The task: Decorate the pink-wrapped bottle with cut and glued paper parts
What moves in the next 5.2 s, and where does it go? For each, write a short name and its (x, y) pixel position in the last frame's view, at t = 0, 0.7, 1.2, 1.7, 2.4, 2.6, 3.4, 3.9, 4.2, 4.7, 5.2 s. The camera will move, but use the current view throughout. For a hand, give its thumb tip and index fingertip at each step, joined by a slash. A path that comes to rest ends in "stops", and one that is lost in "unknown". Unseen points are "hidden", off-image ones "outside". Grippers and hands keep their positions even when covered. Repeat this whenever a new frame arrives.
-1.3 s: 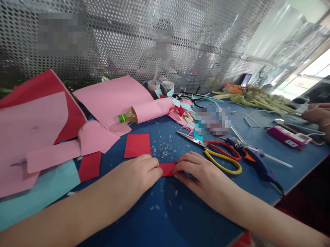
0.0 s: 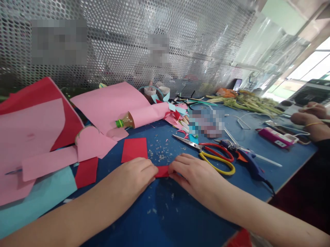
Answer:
red paper piece: (162, 172) (162, 170) (161, 170) (161, 169) (161, 169) (161, 168) (161, 168) (163, 167) (163, 170) (162, 160) (161, 168)
left hand: (149, 172)/(153, 184) (150, 170)/(155, 180) (147, 172)/(151, 181) (149, 173)/(153, 180) (149, 171)/(156, 177) (150, 167)/(154, 172) (144, 167)/(154, 170) (139, 190)/(166, 189) (129, 191)/(171, 188) (156, 163)/(157, 153) (161, 170)/(165, 175)
right hand: (172, 173)/(174, 178) (171, 173)/(172, 179) (173, 171)/(171, 173) (171, 170)/(168, 174) (170, 168)/(167, 172) (169, 168)/(167, 171) (171, 168)/(167, 170) (166, 170)/(164, 174) (168, 174)/(169, 176) (168, 165)/(169, 169) (167, 173)/(169, 181)

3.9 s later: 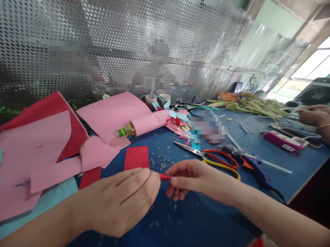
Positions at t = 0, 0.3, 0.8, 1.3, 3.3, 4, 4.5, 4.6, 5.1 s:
red paper piece: (164, 178) (165, 180) (163, 170) (162, 179) (137, 145) stops
blue hot glue gun: (252, 167) (252, 167) (252, 167) (252, 167) hidden (183, 143) stops
left hand: (141, 202)/(168, 200) (131, 202)/(172, 199) (157, 174)/(158, 163) (162, 181)/(166, 187) (140, 140)/(142, 142) (142, 141)/(145, 145) (141, 140)/(145, 140) stops
right hand: (168, 181)/(166, 184) (169, 186)/(170, 187) (169, 176)/(170, 179) (168, 185)/(171, 192) unknown

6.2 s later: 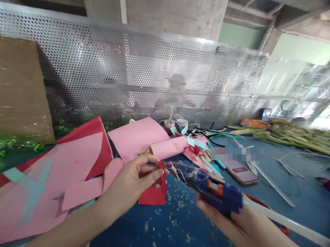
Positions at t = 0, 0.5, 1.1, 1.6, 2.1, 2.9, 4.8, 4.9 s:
red paper piece: (162, 178) (162, 175) (160, 172) (158, 169) (157, 165) (155, 163) (169, 180) (173, 186)
blue hot glue gun: (211, 188) (209, 191) (206, 192) (204, 194) (202, 194) (201, 195) outside outside
left hand: (164, 170)/(160, 167) (164, 168)/(161, 165) (163, 167)/(160, 165) (161, 163)/(157, 161) (159, 160)/(156, 156) (158, 158)/(153, 155) (171, 176)/(165, 169) (173, 177)/(168, 173)
right hand: (206, 205)/(193, 189) (205, 203)/(192, 194) (205, 205)/(192, 200) (201, 208)/(189, 196) (200, 208)/(190, 202) (201, 209)/(189, 199) (297, 189)/(320, 208) (233, 195)/(231, 187)

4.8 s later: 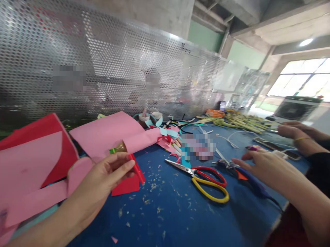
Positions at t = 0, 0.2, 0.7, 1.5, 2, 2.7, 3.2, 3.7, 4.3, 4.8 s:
red paper piece: (137, 169) (139, 173) (140, 174) (141, 174) (141, 178) (143, 176) (145, 182) (146, 179) (145, 171) (144, 168)
left hand: (138, 165)/(133, 160) (139, 165)/(135, 163) (136, 165)/(133, 165) (139, 170)/(137, 170) (139, 173)/(137, 176) (142, 180)/(141, 174) (140, 183)/(145, 188) (137, 184)/(146, 181) (137, 171)/(138, 172) (132, 167)/(133, 169)
right hand: (230, 157)/(241, 166) (187, 169)/(188, 164) (142, 192)/(146, 185) (151, 181)/(152, 185) (149, 183)/(148, 185) (155, 177)/(150, 181) (151, 184)/(145, 185) (150, 182)/(148, 186) (152, 175)/(150, 174) (157, 170)/(153, 172)

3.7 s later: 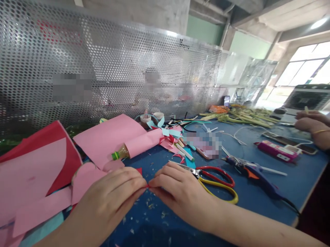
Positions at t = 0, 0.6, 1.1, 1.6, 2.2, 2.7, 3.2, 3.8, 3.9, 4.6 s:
red paper piece: (147, 185) (147, 176) (146, 173) (147, 178) (148, 177) (150, 169) (162, 161) (155, 170) stops
red paper piece: (138, 173) (138, 173) (138, 173) (138, 173) (138, 173) (138, 173) (128, 190) (141, 223) (143, 216) (145, 202)
left hand: (138, 192)/(147, 187) (138, 177)/(140, 177) (134, 173)/(134, 174) (136, 179)/(146, 177) (138, 177)/(140, 177) (130, 165)/(131, 169) (130, 185)/(132, 171) (151, 212)/(149, 201) (152, 204)/(151, 199) (144, 183)/(149, 182)
right hand: (152, 188)/(150, 192) (155, 179)/(153, 178) (159, 174)/(156, 176) (158, 179)/(149, 178) (158, 177)/(155, 178) (159, 171)/(157, 173) (169, 162)/(166, 161) (149, 195)/(151, 193) (151, 199)/(151, 193) (155, 185)/(147, 183)

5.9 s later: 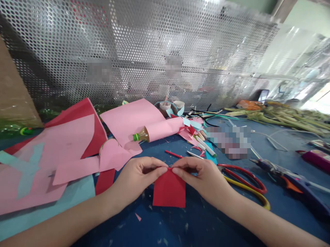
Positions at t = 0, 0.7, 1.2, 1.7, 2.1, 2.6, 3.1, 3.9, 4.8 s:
red paper piece: (170, 187) (169, 187) (172, 191) (171, 189) (174, 192) (170, 189) (170, 191) (169, 194) (167, 198)
left hand: (167, 169)/(169, 171) (168, 170)/(170, 170) (168, 169)/(170, 171) (165, 172)/(172, 175) (168, 169)/(167, 170) (163, 174)/(167, 174) (163, 176)/(169, 178) (165, 172)/(166, 177) (164, 180)/(166, 182)
right hand: (175, 169)/(170, 174) (177, 170)/(171, 173) (178, 170)/(174, 172) (176, 173)/(173, 174) (178, 170)/(174, 172) (176, 174)/(172, 175) (175, 177)/(170, 180) (173, 173)/(169, 172) (173, 178)/(171, 182)

